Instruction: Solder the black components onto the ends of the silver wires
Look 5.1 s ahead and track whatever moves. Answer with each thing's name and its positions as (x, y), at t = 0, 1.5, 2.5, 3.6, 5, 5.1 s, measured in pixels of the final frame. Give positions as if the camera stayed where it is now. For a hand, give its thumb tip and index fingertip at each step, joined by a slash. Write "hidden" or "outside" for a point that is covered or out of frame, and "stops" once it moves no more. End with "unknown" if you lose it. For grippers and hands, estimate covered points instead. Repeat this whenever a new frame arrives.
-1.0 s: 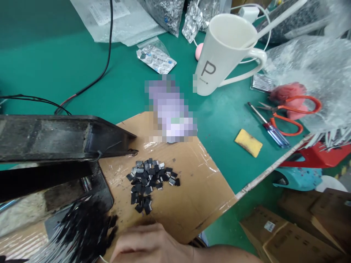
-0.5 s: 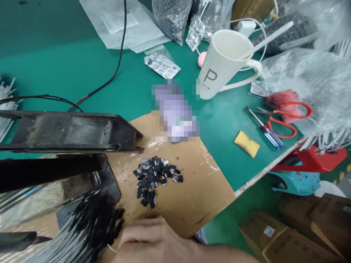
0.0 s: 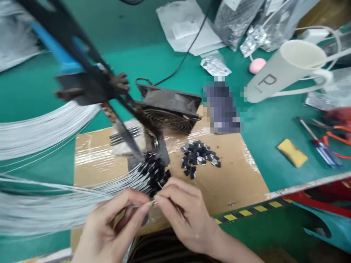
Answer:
small bunch of silver wires: (60, 188) (35, 199) (27, 196) (34, 195) stops
thin piece of solder wire: hidden (170, 216) (169, 213) (175, 208) (177, 211) (177, 211)
left hand: (146, 207)/(145, 215) (137, 207)/(144, 208) (136, 190)/(139, 196) (142, 193)/(143, 204) stops
right hand: (160, 201)/(154, 211) (156, 199)/(151, 213) (153, 190)/(142, 186) (145, 193)/(146, 204) (157, 187)/(144, 186) (158, 187)/(144, 186)

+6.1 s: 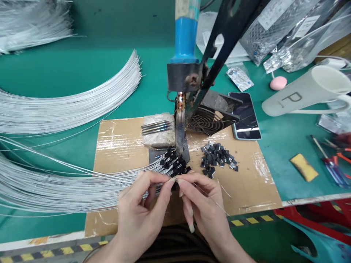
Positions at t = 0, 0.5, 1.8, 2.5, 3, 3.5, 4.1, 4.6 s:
small bunch of silver wires: (82, 169) (82, 167) (88, 169) (83, 170) (83, 171) (84, 170) (86, 163) (87, 163)
small black component: hidden hidden (211, 176) (206, 172) (215, 176) (190, 174) (179, 182) (179, 181)
thin piece of solder wire: (211, 199) (216, 196) (253, 212) (240, 214) (248, 202) (227, 199) (221, 200) (220, 200)
left hand: (168, 182)/(169, 187) (169, 185)/(170, 192) (166, 176)/(166, 174) (166, 179)/(168, 181) (167, 178)/(167, 182) (167, 179)/(168, 184) (171, 185)/(172, 194) (171, 183)/(173, 191)
right hand: (180, 182)/(175, 179) (181, 181)/(179, 189) (227, 180)/(219, 179) (214, 180)/(211, 172) (216, 182)/(216, 176) (193, 176)/(192, 174) (183, 182)/(179, 178) (183, 181)/(178, 176)

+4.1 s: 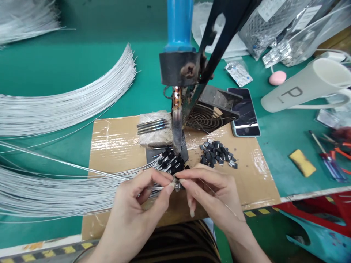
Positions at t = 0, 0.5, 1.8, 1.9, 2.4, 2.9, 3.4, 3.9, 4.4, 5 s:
small bunch of silver wires: (77, 167) (77, 166) (81, 158) (81, 157) (80, 153) (79, 152) (77, 152) stops
small black component: (177, 183) (177, 182) (176, 160) (176, 159) (176, 155) stops
thin piece of solder wire: (220, 200) (219, 200) (210, 192) (210, 191) (209, 186) (210, 183) (210, 184) (209, 186) (208, 186) (205, 188)
left hand: (169, 186)/(170, 195) (169, 184)/(171, 192) (168, 165)/(170, 171) (168, 164)/(169, 170) (168, 160)/(169, 163) stops
right hand: (181, 183)/(176, 178) (181, 182)/(176, 177) (193, 173)/(198, 183) (192, 172)/(198, 183) (191, 167)/(197, 178) (191, 164)/(196, 175) (191, 165)/(195, 177) (191, 167)/(195, 176) (188, 168)/(194, 177) (189, 171)/(194, 179)

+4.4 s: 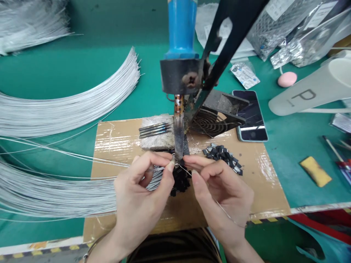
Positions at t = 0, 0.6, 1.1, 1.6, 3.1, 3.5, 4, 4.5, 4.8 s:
thin piece of solder wire: (212, 196) (208, 197) (207, 198) (207, 198) (204, 199) stops
right hand: (190, 174)/(197, 185) (191, 178)/(196, 188) (191, 179)/(195, 188) (191, 179)/(194, 186) (189, 179)/(191, 187) (189, 178)/(191, 186) (188, 178)/(190, 185) stops

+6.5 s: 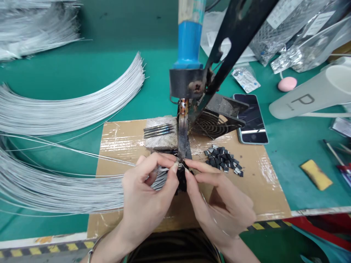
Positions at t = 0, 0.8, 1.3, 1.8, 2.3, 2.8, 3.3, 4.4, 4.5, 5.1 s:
small bunch of silver wires: (83, 153) (84, 153) (83, 153) (83, 156) (74, 180) hidden hidden hidden hidden hidden
thin piece of solder wire: (204, 197) (204, 198) (204, 198) (218, 192) (276, 185) (269, 184) (265, 181) hidden hidden (214, 213)
small bunch of silver wires: hidden hidden hidden hidden hidden hidden (75, 121) (29, 158) (55, 177) (65, 180)
left hand: (173, 165)/(176, 171) (173, 165)/(177, 170) (173, 166)/(177, 171) (172, 168)/(175, 175) (158, 180)/(165, 181) (115, 127)/(114, 122) (109, 109)/(109, 110) (69, 150)/(64, 158) (78, 175)/(74, 184) (118, 195)/(115, 207)
right hand: (191, 174)/(190, 180) (191, 172)/(189, 179) (191, 174)/(191, 180) (228, 167)/(220, 170) (295, 180)/(259, 164) (279, 175)/(254, 168) (272, 171)/(253, 172) unknown

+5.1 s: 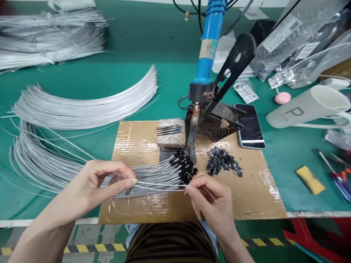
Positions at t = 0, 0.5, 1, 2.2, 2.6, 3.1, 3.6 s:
thin piece of solder wire: (216, 200) (213, 200) (214, 183) (217, 194) stops
small bunch of silver wires: (98, 161) (100, 162) (106, 155) (110, 155) stops
left hand: (135, 179)/(132, 189) (156, 187)/(158, 186) (181, 180)/(177, 191) (181, 177)/(179, 187) (182, 179)/(178, 191) (180, 179)/(178, 188) (180, 179)/(180, 185)
right hand: (186, 187)/(190, 198) (188, 186)/(191, 198) (200, 177)/(197, 187) (189, 180)/(184, 184) (190, 179)/(189, 189) (193, 177)/(189, 184) (194, 176)/(189, 182)

